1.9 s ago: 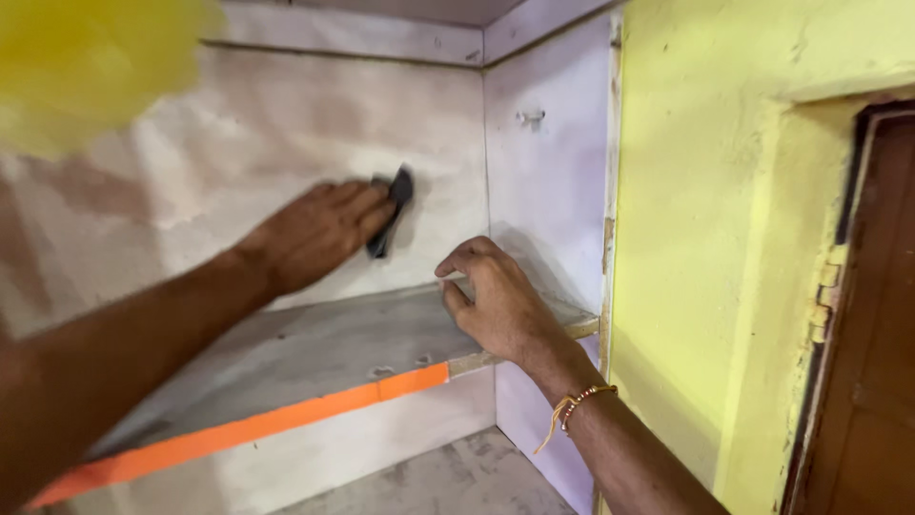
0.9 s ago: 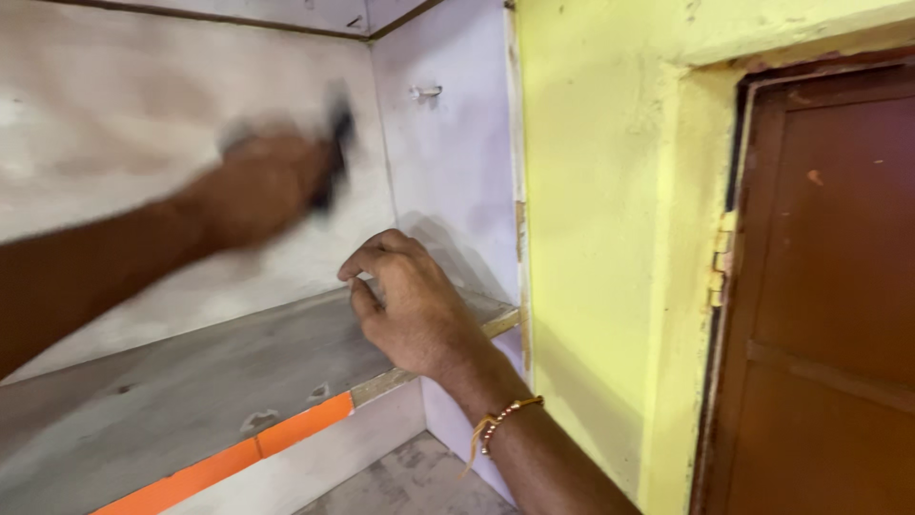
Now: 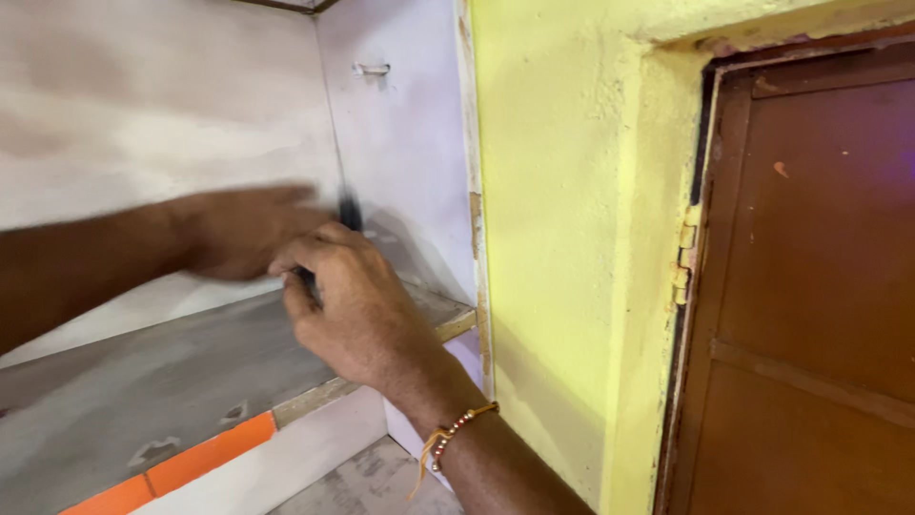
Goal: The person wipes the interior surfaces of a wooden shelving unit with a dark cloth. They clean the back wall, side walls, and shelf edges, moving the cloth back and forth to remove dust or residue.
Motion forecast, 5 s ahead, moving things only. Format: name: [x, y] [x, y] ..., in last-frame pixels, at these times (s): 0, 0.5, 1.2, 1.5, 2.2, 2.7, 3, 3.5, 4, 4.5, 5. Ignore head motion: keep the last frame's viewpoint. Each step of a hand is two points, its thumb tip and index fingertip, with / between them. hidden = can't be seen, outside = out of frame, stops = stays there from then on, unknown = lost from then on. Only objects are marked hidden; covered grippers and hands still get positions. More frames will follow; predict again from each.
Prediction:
dark cloth: [347, 217] [237, 269] [103, 88] [252, 155] [349, 136] [361, 255] [358, 139] [358, 251] [335, 209] [284, 224] outside
left hand: [321, 272]/[355, 251] [182, 299]/[224, 290] [170, 232]/[221, 215] [243, 168]/[252, 180] [216, 282]/[226, 261] [211, 289]/[206, 302] [224, 297]/[225, 301] [219, 278]/[228, 291] [209, 286]/[210, 303] [159, 269]/[183, 256] outside
right hand: [289, 283]/[278, 277] [274, 293]/[267, 289] [273, 291]/[271, 292] [246, 249]/[272, 180] [370, 198]/[352, 166] [396, 259]/[393, 253] [390, 183]/[392, 161] [383, 260]/[382, 259] [365, 205]/[357, 197] [297, 212]/[268, 197] outside

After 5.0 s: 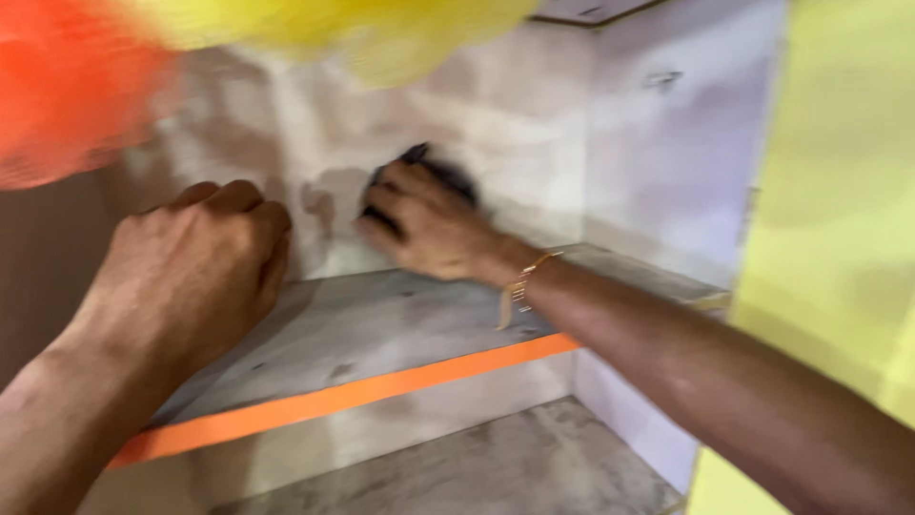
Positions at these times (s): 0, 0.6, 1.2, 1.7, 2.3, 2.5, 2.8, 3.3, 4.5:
dark cloth: [429, 183] [370, 227] [303, 130] [220, 160] hidden hidden hidden hidden [335, 237]
left hand: [269, 245]/[246, 260] [245, 271]/[244, 267] [244, 282]/[240, 274] [237, 265]/[235, 263] [217, 260]/[208, 251] [211, 258]/[206, 251] [225, 258]/[214, 259] [270, 267]/[257, 265] [272, 265]/[265, 270]
right hand: [373, 233]/[371, 205] [350, 243]/[345, 233] [266, 138]/[248, 111] [197, 180]/[201, 176] [207, 143]/[203, 136] [222, 93]/[220, 80] [255, 152]/[247, 138] [348, 126]/[346, 119] [344, 218]/[338, 208]

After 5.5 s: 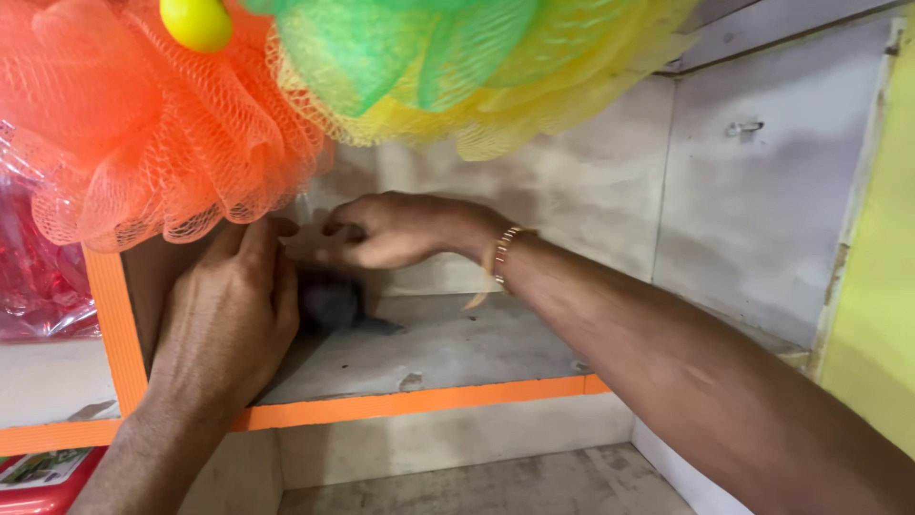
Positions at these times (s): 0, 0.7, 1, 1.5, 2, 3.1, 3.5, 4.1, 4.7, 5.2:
dark cloth: [332, 303] [335, 302] [502, 315] [398, 308] [288, 300] [380, 336] [461, 324] [341, 302] [481, 329] [577, 296]
left hand: [296, 264]/[293, 241] [407, 328]/[400, 318] [500, 332]/[490, 318] [438, 321]/[442, 307] [328, 336]/[300, 348] [380, 382]/[362, 356] [441, 358]/[420, 357] [403, 339]/[395, 325] [440, 319]/[434, 269] [441, 328]/[447, 293]
right hand: [336, 251]/[338, 239] [527, 298]/[511, 293] [543, 307]/[521, 294] [458, 298]/[441, 274] [445, 311]/[423, 311] [509, 310]/[495, 308] [515, 309]/[498, 307] [524, 304]/[506, 298] [468, 338]/[466, 313] [555, 323]/[574, 327]

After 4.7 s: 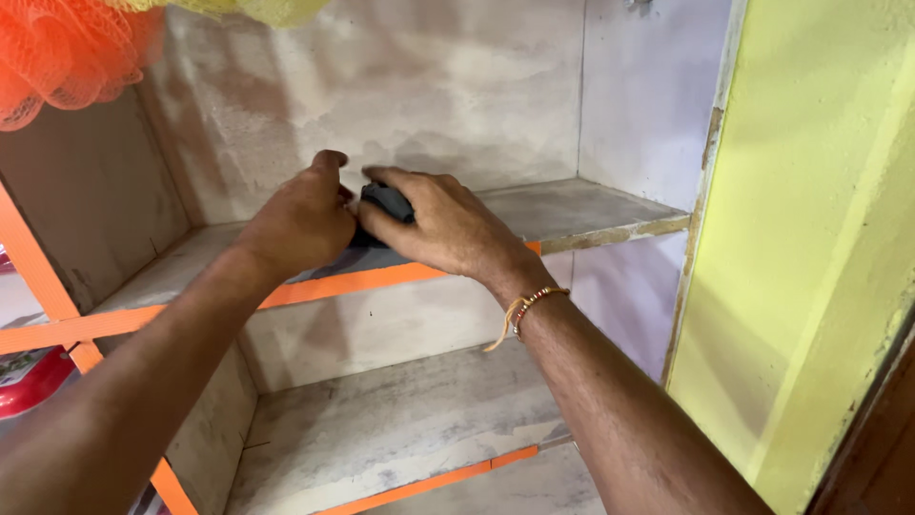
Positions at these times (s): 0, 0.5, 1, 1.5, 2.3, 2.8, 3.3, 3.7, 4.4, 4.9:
dark cloth: [383, 209] [496, 182] [478, 198] [455, 206] [440, 200] [422, 236] [483, 203] [465, 201] [536, 188] [538, 181]
left hand: [353, 210]/[347, 165] [360, 220]/[364, 188] [370, 221]/[372, 202] [374, 218]/[375, 205] [390, 219]/[384, 192] [359, 220]/[387, 182] [444, 196]/[462, 166] [447, 201]/[453, 166] [448, 207]/[455, 166] [455, 197]/[463, 172]
right hand: [366, 215]/[371, 198] [476, 210]/[497, 214] [492, 212]/[488, 209] [479, 212]/[483, 207] [444, 166]/[459, 154] [466, 235]/[447, 224] [521, 210]/[514, 211] [482, 205]/[480, 204] [570, 193]/[572, 193] [554, 190]/[577, 202]

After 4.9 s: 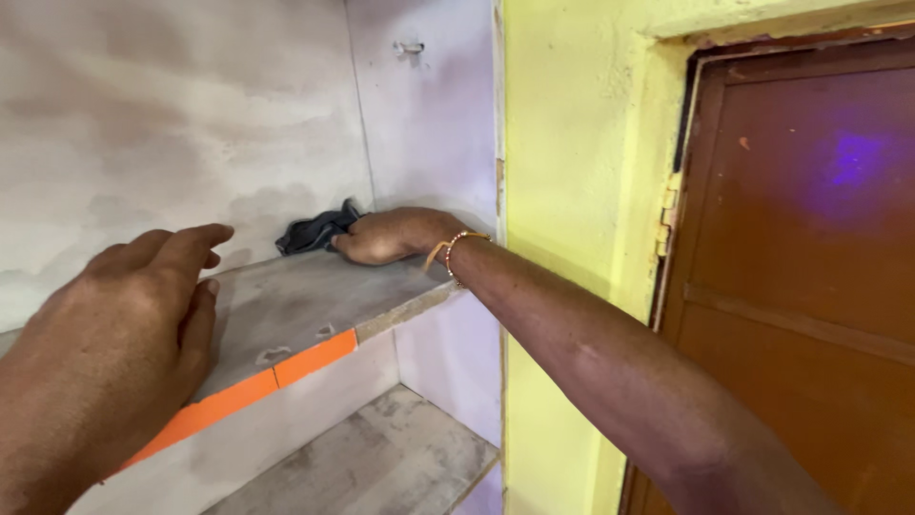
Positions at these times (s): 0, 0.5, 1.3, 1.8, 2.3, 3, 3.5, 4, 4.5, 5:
dark cloth: [319, 230] [336, 238] [257, 283] [246, 302] [296, 282] [331, 280] [297, 260] [313, 249] [341, 225] [297, 242]
left hand: [200, 286]/[207, 246] [208, 282]/[227, 252] [188, 288]/[216, 249] [151, 295]/[166, 180] [140, 302]/[160, 197] [151, 297]/[180, 219] [120, 296]/[166, 229] [78, 302]/[108, 250] [83, 308]/[120, 251] [28, 320]/[76, 261]
right hand: [339, 240]/[368, 246] [393, 242]/[394, 233] [326, 293]/[330, 293] [289, 345]/[256, 294] [287, 230]/[369, 249] [378, 289]/[359, 267] [304, 279]/[304, 269] [276, 280]/[284, 261] [361, 230]/[353, 225] [296, 255]/[289, 259]

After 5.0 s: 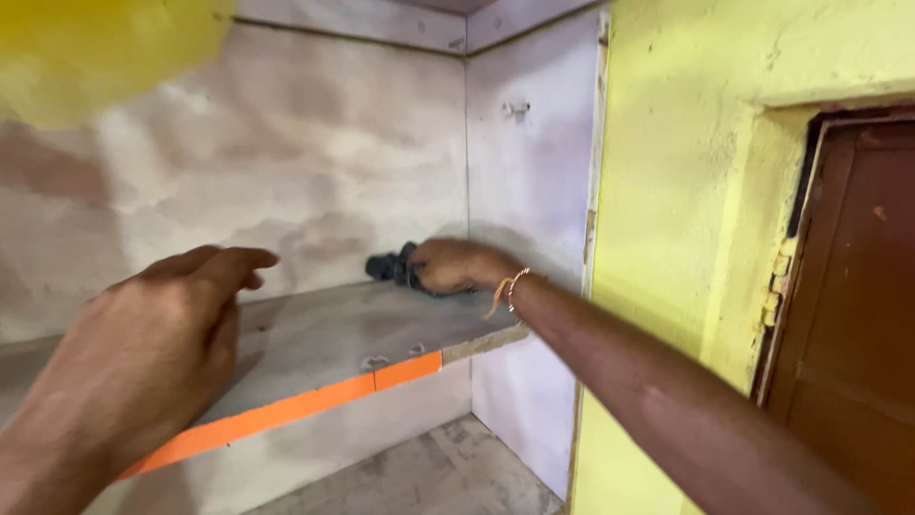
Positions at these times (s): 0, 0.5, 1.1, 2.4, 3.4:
dark cloth: [396, 267] [293, 298] [296, 376] [42, 511] hidden
left hand: [209, 308]/[243, 268] [90, 362]/[97, 274] [61, 341]/[117, 267] outside unknown
right hand: [394, 279]/[386, 282] [319, 320]/[317, 328] [330, 409]/[268, 352] [121, 504]/[76, 437] unknown

